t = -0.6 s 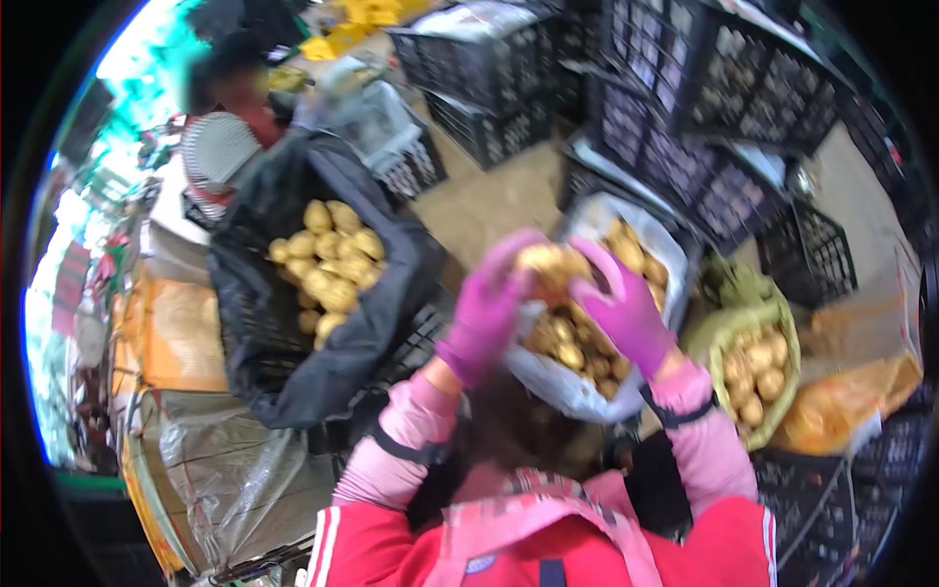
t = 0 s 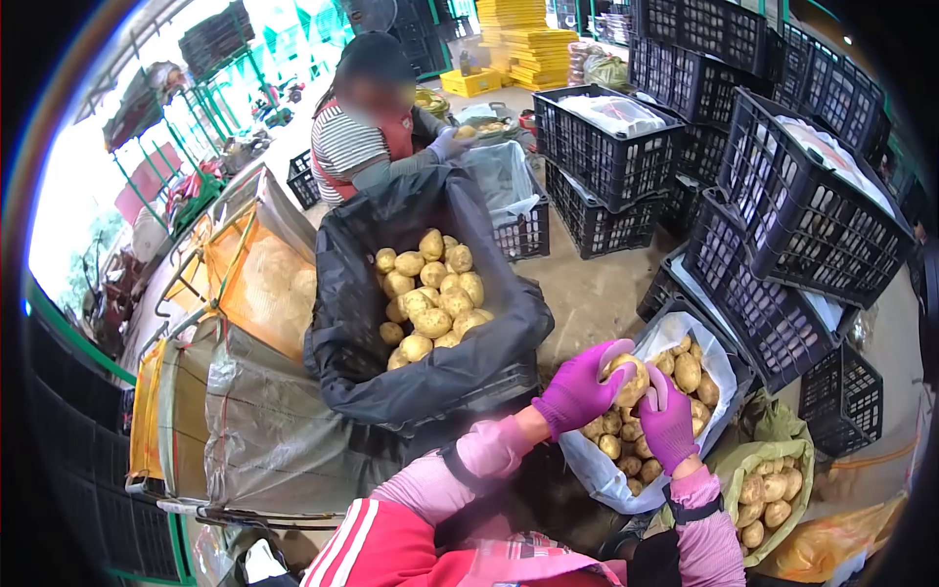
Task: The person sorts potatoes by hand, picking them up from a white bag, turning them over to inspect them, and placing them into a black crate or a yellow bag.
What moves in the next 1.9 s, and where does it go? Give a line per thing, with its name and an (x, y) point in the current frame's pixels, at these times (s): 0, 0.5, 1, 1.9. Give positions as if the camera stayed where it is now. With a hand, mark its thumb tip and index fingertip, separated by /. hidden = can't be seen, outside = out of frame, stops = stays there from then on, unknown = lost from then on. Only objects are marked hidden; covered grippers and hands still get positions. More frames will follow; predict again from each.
large yellow-brown potato: (627, 380) (614, 381) (614, 387) (607, 397)
left hand: (627, 369)/(627, 342) (618, 364)/(617, 346) (616, 354)/(616, 351) (618, 365)/(615, 358)
right hand: (640, 394)/(643, 368) (633, 400)/(634, 375) (634, 396)/(619, 394) (622, 405)/(614, 414)

